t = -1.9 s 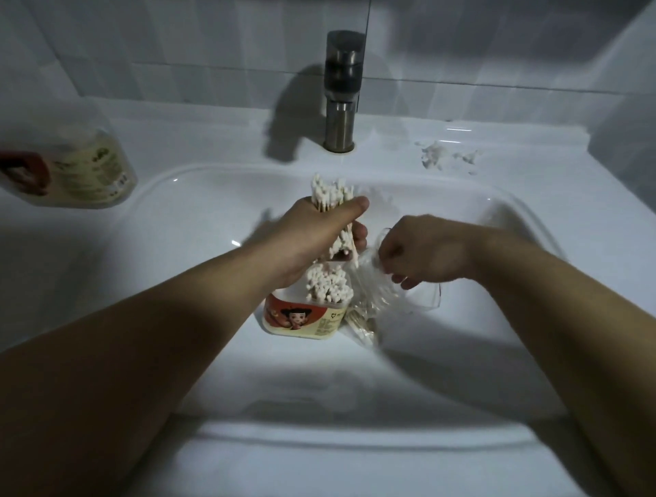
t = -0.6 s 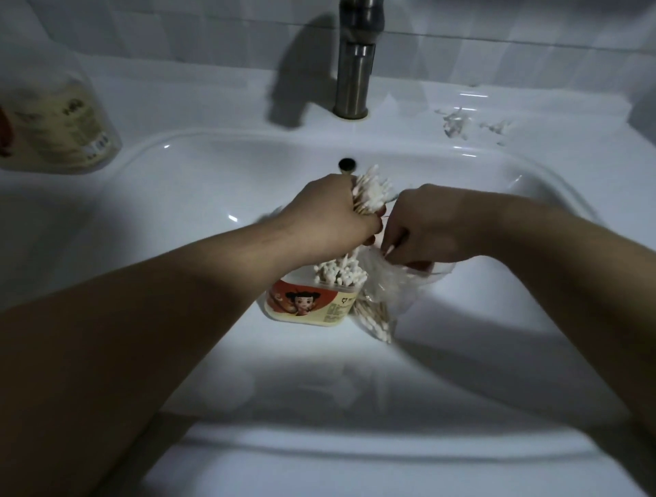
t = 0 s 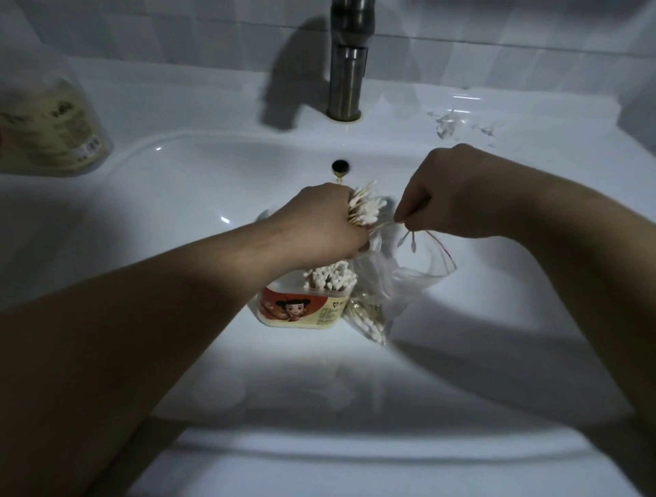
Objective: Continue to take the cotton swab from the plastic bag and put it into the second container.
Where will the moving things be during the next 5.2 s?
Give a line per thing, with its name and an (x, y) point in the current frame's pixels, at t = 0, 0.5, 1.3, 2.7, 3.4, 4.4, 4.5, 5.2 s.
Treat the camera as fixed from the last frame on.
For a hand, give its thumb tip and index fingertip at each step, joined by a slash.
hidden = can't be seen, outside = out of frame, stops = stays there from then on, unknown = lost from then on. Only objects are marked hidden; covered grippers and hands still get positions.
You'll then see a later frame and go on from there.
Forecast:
large bundle of cotton swabs: (362, 208) (341, 181) (341, 187) (340, 189) (336, 187) (340, 187) (341, 189) (344, 197)
few cotton swabs: (409, 232) (379, 179) (404, 164) hidden hidden hidden hidden hidden
left hand: (368, 231)/(365, 232) (368, 179)/(371, 178) (366, 181)/(370, 192) (373, 188)/(390, 185) (366, 185)/(379, 185) (372, 198)/(396, 192) (373, 197)/(396, 195) (376, 208)/(393, 210)
right hand: (403, 215)/(388, 215) (394, 168)/(385, 152) (411, 170)/(387, 142) (339, 263)/(344, 136) (346, 252)/(348, 130) (342, 246)/(334, 165) (338, 240)/(336, 160) (326, 255)/(325, 146)

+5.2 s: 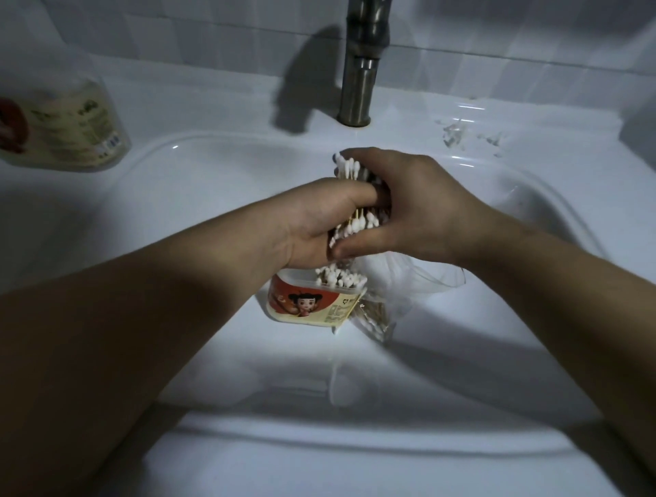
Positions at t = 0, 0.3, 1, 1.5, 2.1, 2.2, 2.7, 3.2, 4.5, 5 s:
large bundle of cotton swabs: (354, 200) (355, 199) (357, 203) (326, 180) (334, 189) (335, 189) (337, 189) (353, 209) stops
clear plastic zip bag: (402, 287) (402, 287) (402, 287) (402, 287) (402, 287) (402, 287) (402, 287) (402, 287) (391, 314) (394, 307)
single cotton swab: (348, 312) (348, 312) (348, 312) (348, 312) (348, 312) (355, 310) (356, 306) (378, 205) hidden hidden
left hand: (384, 212)/(401, 214) (382, 213)/(402, 212) (378, 213)/(396, 212) (356, 167)/(355, 172) (365, 168)/(363, 179) (366, 169)/(365, 179) (367, 174)/(368, 178) (384, 201)/(385, 213) (385, 211)/(383, 214) (385, 216)/(381, 223)
right hand: (336, 256)/(336, 150) (331, 256)/(333, 147) (330, 248)/(329, 166) (359, 237)/(359, 229) (364, 308)/(358, 296) (364, 310)/(364, 301) (377, 297)/(381, 296) (388, 206)/(382, 207) (393, 302)/(396, 308) (393, 284)/(403, 292)

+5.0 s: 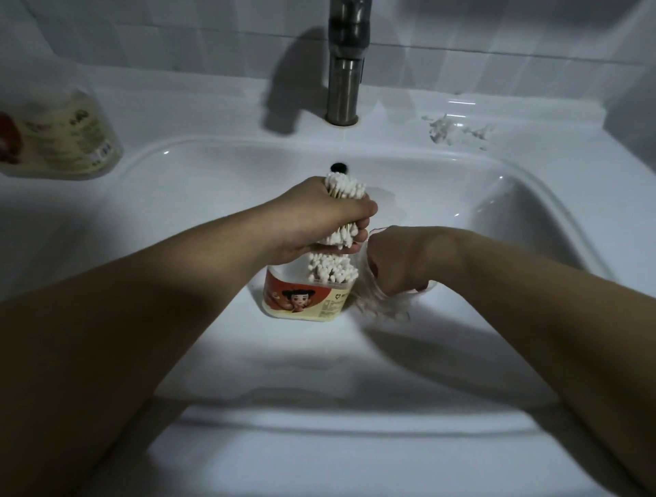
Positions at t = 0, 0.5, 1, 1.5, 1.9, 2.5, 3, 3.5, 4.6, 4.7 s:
large bundle of cotton swabs: (343, 210) (346, 210) (346, 211) (348, 209) (350, 210) (347, 205) (346, 186) (333, 180) (337, 187) (338, 189)
clear plastic zip bag: (384, 299) (384, 295) (381, 302) (387, 294) (395, 280) (392, 260) (395, 258) (395, 258) (389, 284) (389, 287)
few cotton swabs: hidden hidden hidden hidden hidden (376, 203) (379, 176) (360, 191) hidden hidden
left hand: (373, 211)/(370, 218) (373, 213)/(372, 222) (374, 215)/(372, 225) (373, 218)/(371, 225) (386, 211)/(380, 217) (359, 220)/(355, 223) (370, 187)/(376, 188) (367, 168)/(366, 170) (366, 174)/(363, 183) (367, 176)/(364, 184)
right hand: (386, 277)/(395, 285) (381, 272)/(393, 279) (388, 281)/(390, 283) (397, 270)/(402, 273) (395, 239)/(383, 253) (389, 202)/(413, 225) (394, 171)/(408, 197) (373, 196)/(356, 212) (406, 263)/(404, 273) (399, 270)/(400, 275)

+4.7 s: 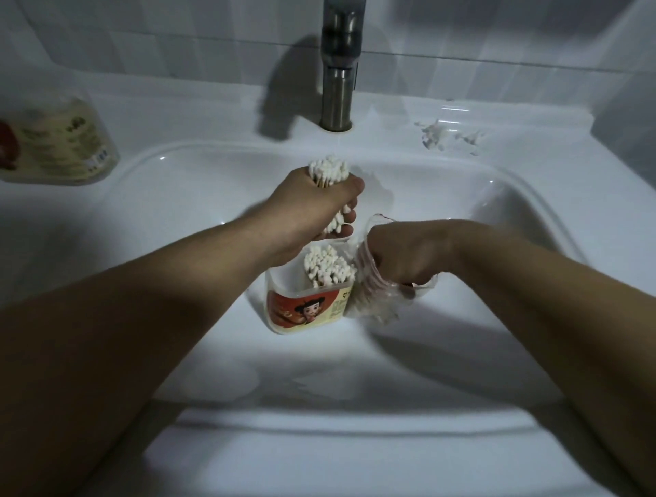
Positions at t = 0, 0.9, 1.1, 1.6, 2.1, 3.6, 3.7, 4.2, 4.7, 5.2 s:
large bundle of cotton swabs: (331, 194) (347, 202) (344, 202) (339, 204) (348, 187) (339, 203) (338, 205) (331, 197) (338, 192) (344, 205)
clear plastic zip bag: (381, 290) (386, 283) (384, 284) (388, 271) (385, 281) stops
few cotton swabs: hidden hidden hidden (382, 231) (375, 225) (355, 185) (353, 186) hidden hidden hidden
left hand: (360, 181)/(357, 190) (381, 212)/(368, 218) (363, 221)/(364, 218) (349, 226)/(350, 225) (371, 196)/(373, 194) (361, 207)/(369, 211) (363, 206)/(370, 209) (360, 198)/(375, 191) (352, 218)/(362, 212) (367, 232)/(360, 208)
right hand: (393, 273)/(393, 278) (385, 250)/(394, 262) (383, 257)/(391, 272) (381, 219)/(389, 218) (383, 210)/(389, 211) (363, 185)/(340, 167) (366, 187)/(341, 166) (330, 245)/(327, 148) (335, 220)/(332, 161) (328, 173)/(346, 197)

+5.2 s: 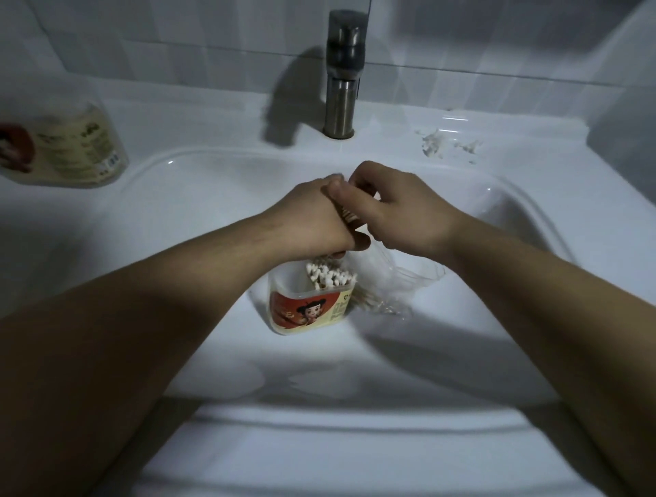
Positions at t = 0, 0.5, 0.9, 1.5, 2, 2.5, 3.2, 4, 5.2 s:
large bundle of cotton swabs: (346, 210) (336, 203) (320, 222) (292, 274) (293, 281) stops
clear plastic zip bag: (390, 280) (390, 280) (390, 280) (390, 280) (390, 280) (390, 280) (388, 301) (390, 295) (383, 303)
left hand: (368, 237)/(361, 213) (348, 246)/(353, 197) (284, 224)/(313, 182) (257, 238)/(274, 206) (261, 243)/(274, 215) (319, 205)/(335, 203) (341, 306)/(350, 223) (342, 237)/(369, 227) (354, 240)/(381, 227)
right hand: (332, 179)/(348, 202) (339, 171)/(345, 208) (332, 173)/(334, 212) (297, 229)/(320, 256) (268, 262)/(287, 259) (398, 210)/(397, 230) (398, 279)/(393, 290) (385, 274)/(387, 283) (363, 279)/(376, 283)

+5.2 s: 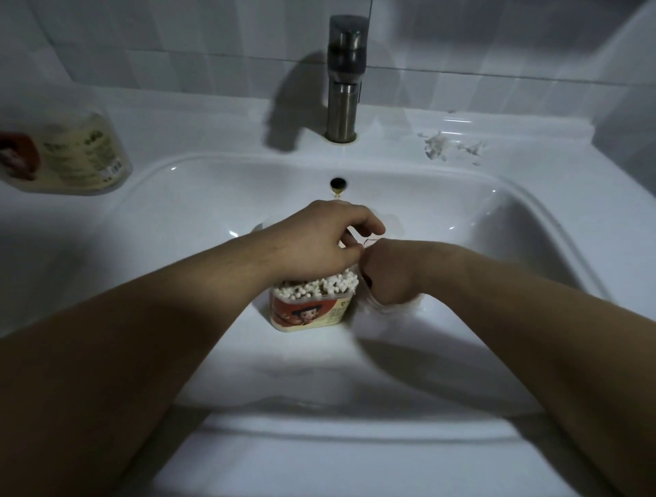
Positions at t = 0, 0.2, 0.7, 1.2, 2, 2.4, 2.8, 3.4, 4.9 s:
clear plastic zip bag: (387, 307) (391, 302) (389, 296) (387, 296) (387, 273) (394, 273) (394, 273) (394, 273) (386, 293)
few cotton swabs: hidden hidden hidden hidden (381, 214) (376, 197) (368, 199) (349, 190) (354, 204)
left hand: (357, 244)/(385, 230) (368, 244)/(385, 231) (359, 243)/(378, 231) (356, 244)/(376, 239) (347, 234)/(364, 225) (364, 210)/(374, 220) (359, 190)/(379, 209) (340, 203)/(363, 203) (348, 214)/(364, 221)
right hand: (367, 284)/(380, 287) (369, 275)/(376, 283) (370, 265)/(381, 276) (380, 276)/(362, 273) (370, 207)/(367, 205) (373, 190)/(371, 185) (372, 180)/(371, 178) (382, 188)/(373, 209) (370, 267)/(371, 275)

